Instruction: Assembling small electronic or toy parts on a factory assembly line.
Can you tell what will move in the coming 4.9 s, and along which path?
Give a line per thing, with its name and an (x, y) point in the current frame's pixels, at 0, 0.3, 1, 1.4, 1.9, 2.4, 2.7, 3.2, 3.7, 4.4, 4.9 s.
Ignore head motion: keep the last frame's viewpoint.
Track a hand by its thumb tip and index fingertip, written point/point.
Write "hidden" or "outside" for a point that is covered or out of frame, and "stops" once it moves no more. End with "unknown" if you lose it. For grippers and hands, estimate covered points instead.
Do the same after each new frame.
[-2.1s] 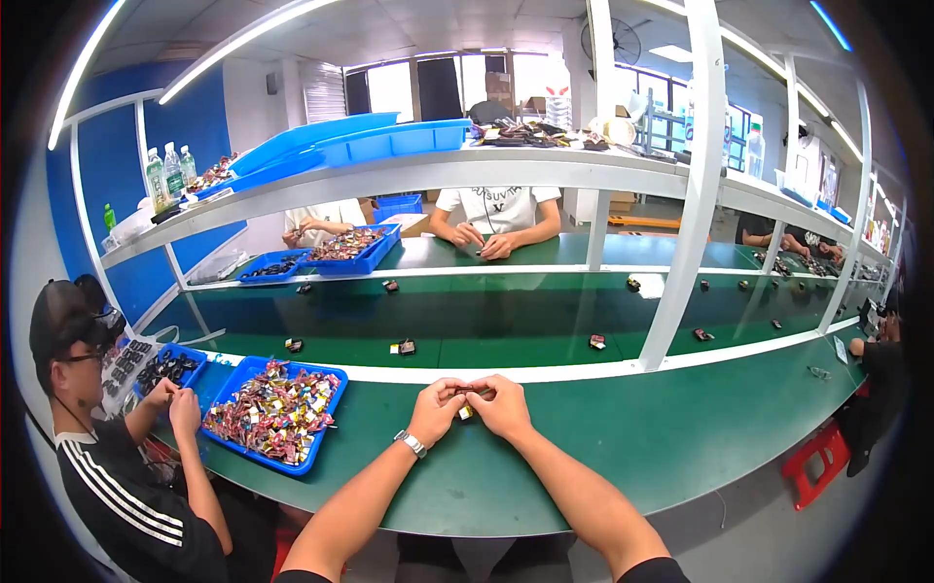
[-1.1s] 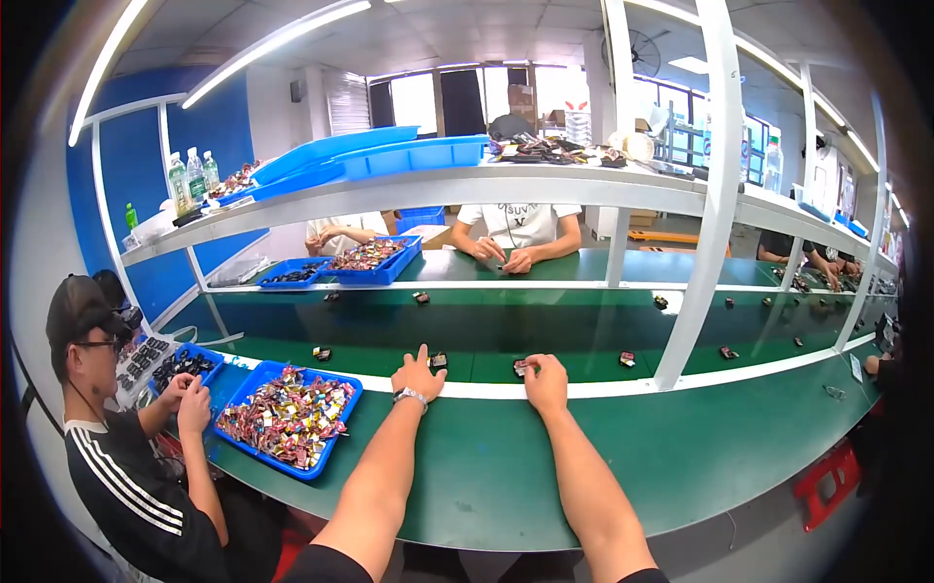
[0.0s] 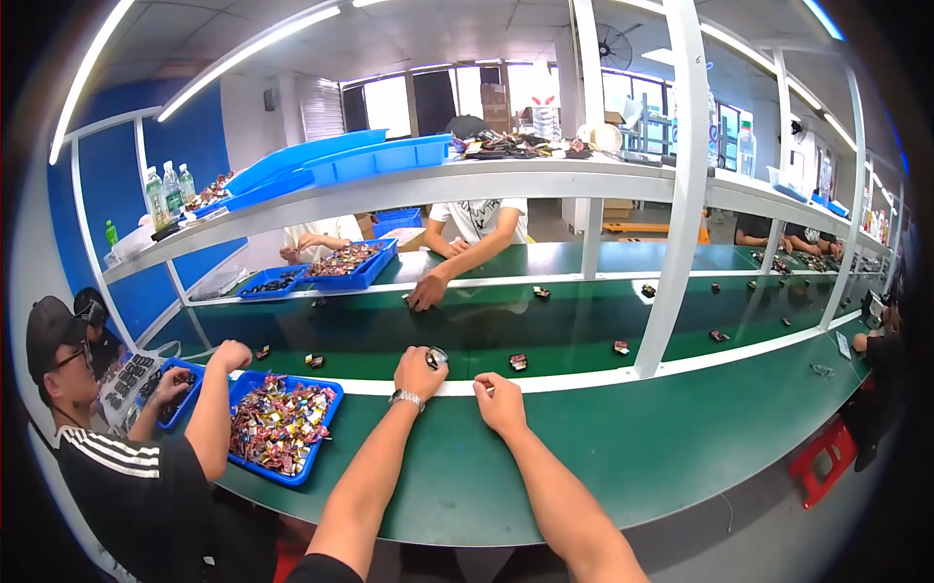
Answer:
small black wired module: (435, 357) (453, 396) (449, 395) (447, 399) (452, 399) (456, 398) (455, 397) (456, 395) (457, 392) stops
left hand: (439, 364)/(427, 355) (468, 404)/(456, 382) (459, 393)/(459, 384) (455, 399)/(457, 391) (459, 405)/(466, 389) (459, 403)/(467, 389) (456, 396)/(466, 386) (454, 394)/(464, 386) (454, 393)/(462, 384) (451, 391)/(457, 382) (453, 389)/(458, 377)
right hand: (477, 385)/(478, 380) (469, 383)/(467, 379) (469, 398)/(462, 382) (465, 411)/(462, 403) (468, 409)/(467, 406) (465, 412)/(466, 408) (466, 406)/(464, 401) (465, 405)/(461, 399) (465, 400)/(461, 394) stops

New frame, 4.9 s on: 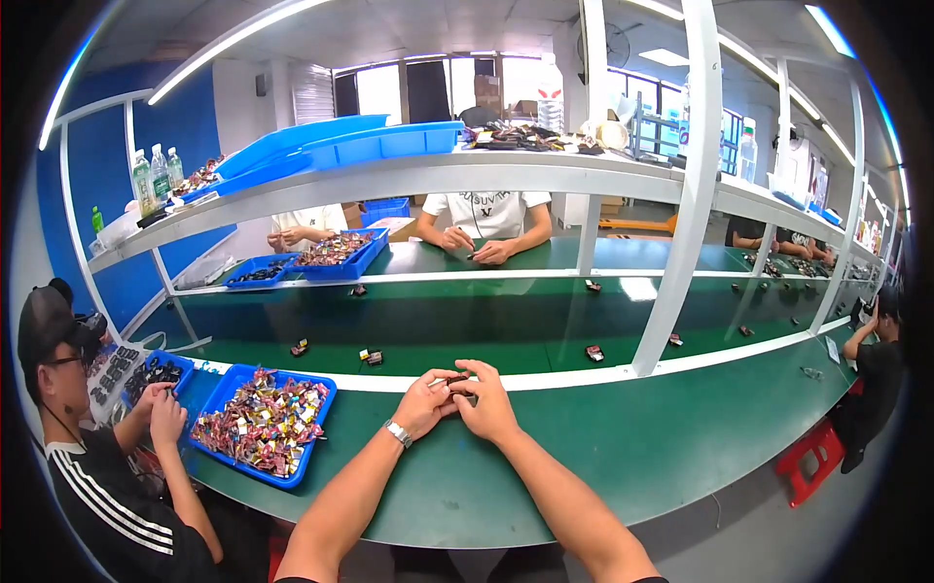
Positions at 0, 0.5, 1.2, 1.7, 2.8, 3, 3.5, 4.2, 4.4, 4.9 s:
small black wired module: (457, 385) (464, 392) (464, 392) (475, 392) (525, 356) stops
small black wired module: (372, 357) (372, 357) (372, 357) (372, 357) (343, 367) (339, 401) (444, 397) (445, 397) (450, 398) (453, 394)
left hand: (450, 387)/(455, 375) (454, 388)/(460, 376) (456, 385)/(458, 378) (436, 372)/(434, 367) (409, 370)/(404, 388) (428, 371)/(423, 388) (450, 394)/(460, 385) (455, 408)/(465, 389) (455, 404)/(463, 391) (452, 399)/(461, 387)
right hand: (458, 397)/(452, 389) (466, 392)/(465, 384) (461, 392)/(461, 383) (482, 383)/(485, 372) (432, 369)/(444, 347) (460, 414)/(466, 375) (463, 413)/(458, 389) (468, 405)/(468, 404) (465, 412)/(467, 409) (461, 408)/(459, 402)

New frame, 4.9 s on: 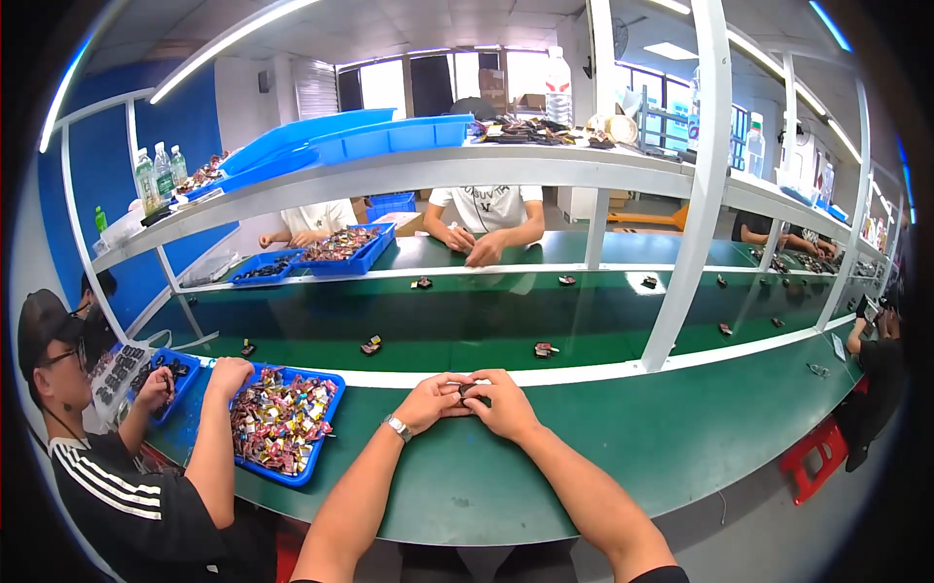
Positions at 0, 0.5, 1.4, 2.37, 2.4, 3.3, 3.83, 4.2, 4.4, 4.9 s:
small black wired module: (468, 394) (466, 389) (469, 386) (468, 386) (470, 386) (472, 391) (474, 395) (509, 355) (516, 354) (535, 352)
small black wired module: (371, 345) (371, 345) (371, 345) (371, 345) (371, 345) (371, 345) (371, 345) (371, 345) (371, 345) (341, 371)
left hand: (460, 394)/(469, 381) (460, 393)/(467, 380) (455, 391)/(462, 377) (460, 386)/(466, 372) (460, 386)/(466, 372) (461, 383)/(467, 376) (467, 385)/(472, 377) (426, 363)/(424, 373) stops
right hand: (469, 404)/(468, 397) (466, 402)/(462, 393) (469, 399)/(466, 392) (473, 390)/(471, 382) (473, 389)/(472, 381) (471, 388)/(470, 379) (482, 384)/(484, 380) (519, 348)/(526, 341) (480, 341)/(492, 327) (450, 386)/(458, 345)

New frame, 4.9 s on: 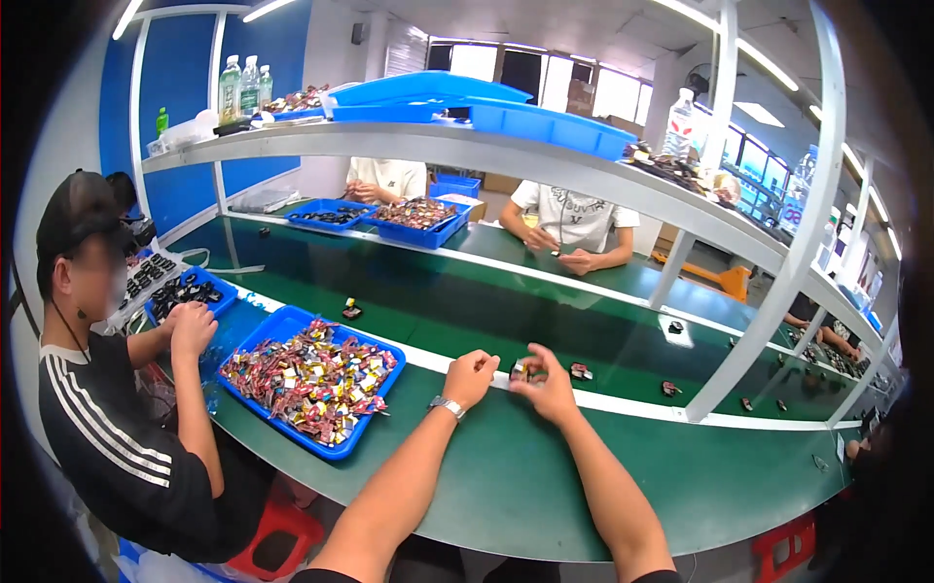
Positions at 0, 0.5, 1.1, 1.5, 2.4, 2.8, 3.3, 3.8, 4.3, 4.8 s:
small black wired module: (528, 372) (562, 402) (575, 411) (573, 405) (565, 404) (563, 405) (561, 403) (558, 402) stops
left hand: (494, 359)/(491, 370) (522, 385)/(526, 382) (535, 400)/(544, 391) (534, 399)/(541, 387) (531, 403)/(539, 388) (534, 405)/(542, 390) (531, 398)/(539, 388) (529, 397)/(536, 387) stops
right hand: (512, 387)/(530, 348) (530, 409)/(544, 384) (550, 400)/(547, 394) (545, 406)/(546, 396) (543, 412)/(543, 407) (544, 411)/(544, 407) (538, 408)/(539, 403) (535, 407)/(534, 397) stops

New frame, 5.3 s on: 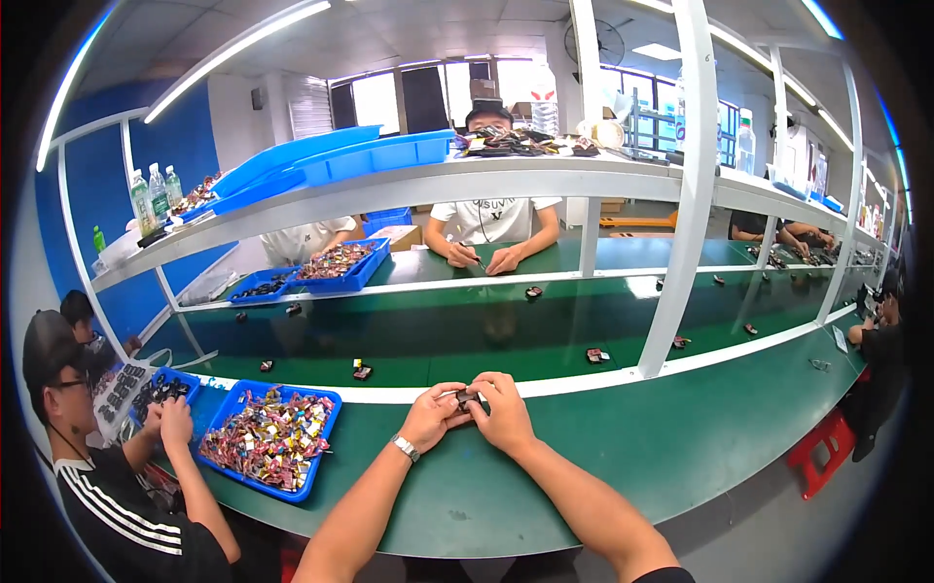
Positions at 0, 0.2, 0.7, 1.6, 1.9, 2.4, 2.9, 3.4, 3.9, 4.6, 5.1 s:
small black wired module: (468, 399) (469, 400) (471, 399) (473, 402) (471, 402) (464, 407) (515, 369) (520, 359) stops
small black wired module: (362, 370) (362, 370) (362, 370) (362, 370) (362, 370) (362, 370) (362, 370) (287, 381) (313, 430) (431, 411) (425, 409)
left hand: (458, 399)/(463, 387) (460, 399)/(465, 387) (462, 399)/(468, 388) (463, 395)/(467, 388) (464, 397)/(466, 389) (463, 401)/(465, 390) (404, 373)/(405, 380) (399, 374)/(400, 382) (450, 388)/(462, 399) (468, 406)/(475, 394) (470, 411)/(475, 392)
right hand: (474, 403)/(471, 393) (473, 401)/(473, 396) (473, 403)/(472, 398) (476, 398)/(478, 387) (474, 398)/(477, 389) (470, 399)/(474, 392) (503, 363)/(512, 359) (410, 377)/(441, 358) (473, 430)/(469, 393) (479, 408)/(480, 400) (482, 414)/(480, 407)

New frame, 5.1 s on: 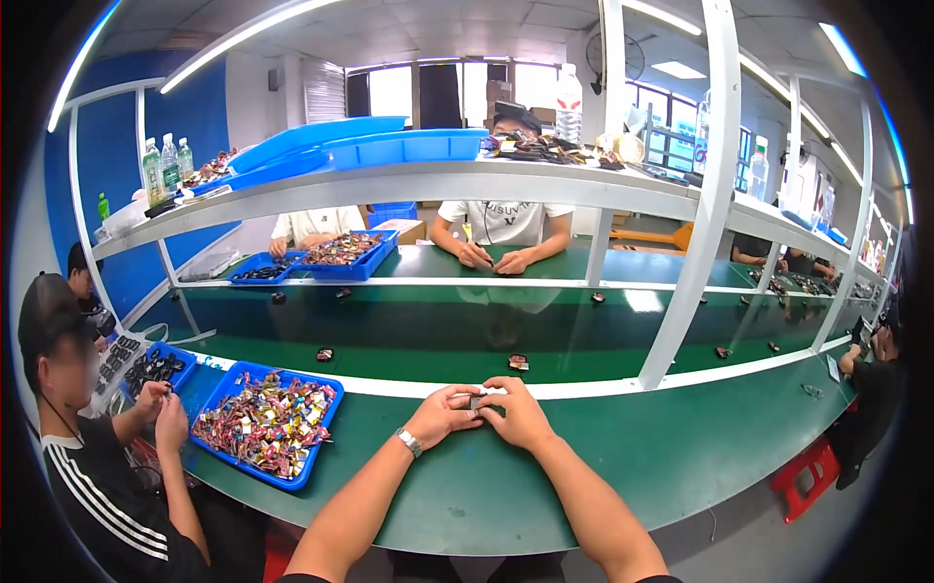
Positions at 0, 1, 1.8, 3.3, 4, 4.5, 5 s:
small black wired module: (477, 404) (479, 403) (482, 401) (476, 400) (484, 401) (484, 404) (480, 367)
left hand: (472, 409)/(478, 391) (467, 402)/(474, 392) (466, 404)/(470, 393) (464, 401)/(468, 390) (467, 398)/(469, 390) (468, 393)/(468, 387) (419, 372)/(414, 393)
right hand: (484, 413)/(481, 406) (477, 411)/(475, 405) (473, 412)/(471, 406) (475, 406)/(475, 398) (480, 400)/(480, 390) (488, 400)/(491, 392) (502, 356)/(510, 353)

